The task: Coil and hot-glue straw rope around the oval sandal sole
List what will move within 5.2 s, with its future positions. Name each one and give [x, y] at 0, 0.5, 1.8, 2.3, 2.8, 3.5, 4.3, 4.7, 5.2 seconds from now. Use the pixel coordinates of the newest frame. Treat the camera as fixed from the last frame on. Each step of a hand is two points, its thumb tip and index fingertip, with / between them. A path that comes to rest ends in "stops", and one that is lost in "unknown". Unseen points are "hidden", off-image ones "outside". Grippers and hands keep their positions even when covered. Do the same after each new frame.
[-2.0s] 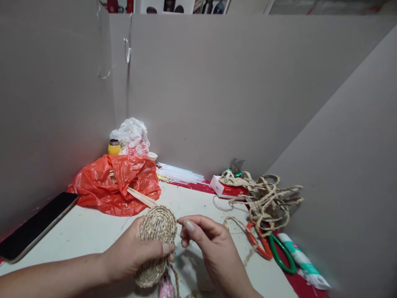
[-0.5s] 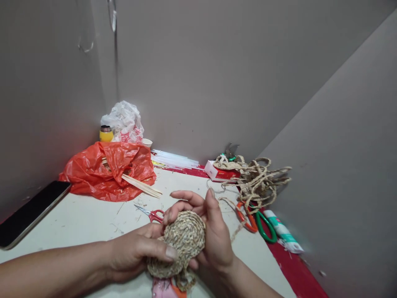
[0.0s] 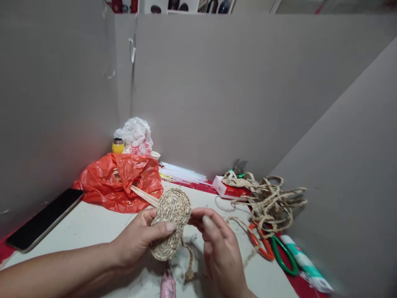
oval woven straw sandal sole: [170, 223] [165, 220] [162, 219] [163, 226] [163, 227] [160, 221] [163, 226] [161, 227] [159, 225]
braided straw rope strand: [190, 267] [182, 244] [185, 257] [184, 267] [182, 266] [180, 265] [178, 267] [176, 268] [176, 270]
left hand: [177, 227]/[181, 224] [172, 221]/[173, 219] [171, 218]/[173, 214] [176, 224]/[175, 225] [176, 226]/[171, 225] [169, 214]/[170, 218] [173, 223]/[172, 224] [174, 222]/[172, 224] [169, 217]/[171, 222]
right hand: [202, 217]/[192, 213] [182, 242]/[179, 235] [191, 230]/[188, 226] [176, 231]/[179, 233] [175, 232]/[176, 236] [180, 221]/[180, 226] [173, 231]/[174, 235] [172, 227]/[173, 233] [172, 226]/[173, 232]

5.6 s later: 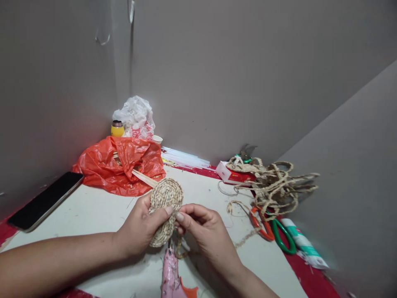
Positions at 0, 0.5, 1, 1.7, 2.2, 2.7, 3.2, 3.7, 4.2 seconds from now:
oval woven straw sandal sole: [164, 211] [159, 197] [180, 186] [170, 202] [162, 183] [173, 200] [172, 196] [177, 203] [159, 179]
braided straw rope strand: [180, 252] [181, 247] [200, 236] [289, 265] [250, 239] [243, 233] [243, 234] [240, 237] [197, 233]
left hand: [178, 208]/[176, 208] [169, 189]/[169, 191] [162, 185]/[176, 185] [169, 204]/[188, 197] [165, 196]/[168, 170] [166, 209]/[172, 182] [165, 207]/[172, 179] [165, 213]/[175, 185] [162, 192]/[169, 171]
right hand: [176, 215]/[176, 221] [181, 202]/[179, 194] [186, 208]/[182, 207] [177, 226]/[165, 217] [182, 209]/[176, 198] [187, 206]/[181, 209] [193, 198]/[179, 205] [183, 204]/[178, 205] [201, 185]/[190, 181]

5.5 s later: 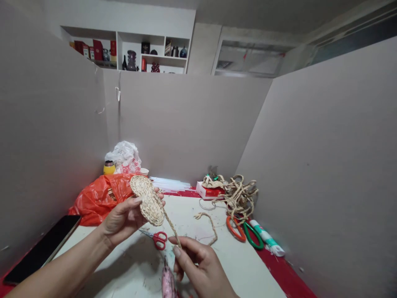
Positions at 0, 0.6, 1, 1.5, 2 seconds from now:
braided straw rope strand: [177, 240] [170, 254] [175, 242] [186, 244] [182, 271]
left hand: [142, 198]/[153, 195] [150, 200]/[147, 192] [158, 208]/[155, 194] [154, 206]/[152, 197] [142, 203]/[156, 200]
right hand: [174, 246]/[164, 244] [176, 270]/[164, 267] [190, 267]/[178, 253] [212, 261]/[206, 271] [189, 237]/[184, 232]

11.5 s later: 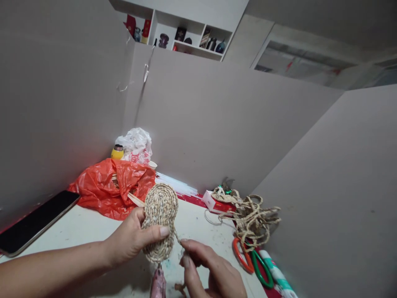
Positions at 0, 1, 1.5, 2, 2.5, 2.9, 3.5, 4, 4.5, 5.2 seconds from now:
oval woven straw sandal sole: [159, 223] [158, 221] [158, 221] [157, 221] [156, 221] [155, 220] [155, 220] [157, 222] [166, 237] [169, 238]
braided straw rope strand: [181, 245] [176, 267] [169, 271] [165, 271] [161, 270] [160, 268] [159, 271] [159, 279] [161, 290] [164, 289]
left hand: [170, 229]/[169, 235] [168, 223]/[168, 226] [169, 221]/[168, 225] [168, 220]/[166, 224] [169, 218]/[166, 221] [166, 216]/[163, 222] [166, 216]/[163, 221] [168, 225]/[166, 226] [175, 239]/[179, 241] [180, 241]/[184, 255]
right hand: [188, 259]/[183, 247] [183, 262]/[176, 241] [180, 260]/[176, 240] [177, 255]/[173, 237] [176, 257]/[172, 235] [174, 260]/[171, 234] [172, 258]/[174, 236] [187, 249]/[183, 240] [181, 244]/[180, 249] [187, 239]/[184, 247]

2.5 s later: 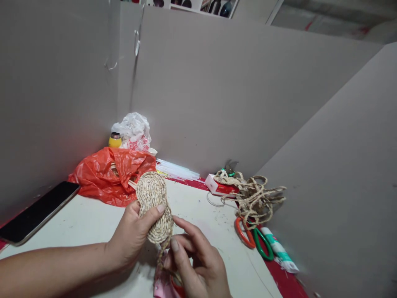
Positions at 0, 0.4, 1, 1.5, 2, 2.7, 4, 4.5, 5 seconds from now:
oval woven straw sandal sole: [154, 208] [153, 207] [153, 207] [155, 209] [165, 223] [169, 225] [169, 227] [168, 227] [179, 204]
braided straw rope strand: [162, 255] [160, 253] [160, 256] [159, 264] [162, 276] [164, 276] [173, 266] [160, 266] [159, 258]
left hand: [168, 205]/[165, 208] [165, 203]/[162, 208] [164, 203]/[162, 208] [166, 212]/[166, 213] [174, 226]/[180, 226] [180, 227]/[185, 240] [183, 228]/[191, 232] [181, 227]/[189, 231] [176, 229]/[175, 195]
right hand: [176, 242]/[172, 220] [175, 245]/[171, 219] [173, 243]/[175, 221] [188, 235]/[184, 225] [181, 229]/[181, 234] [188, 224]/[184, 232] [179, 230]/[184, 234] [181, 220]/[177, 221] [187, 201]/[189, 207]

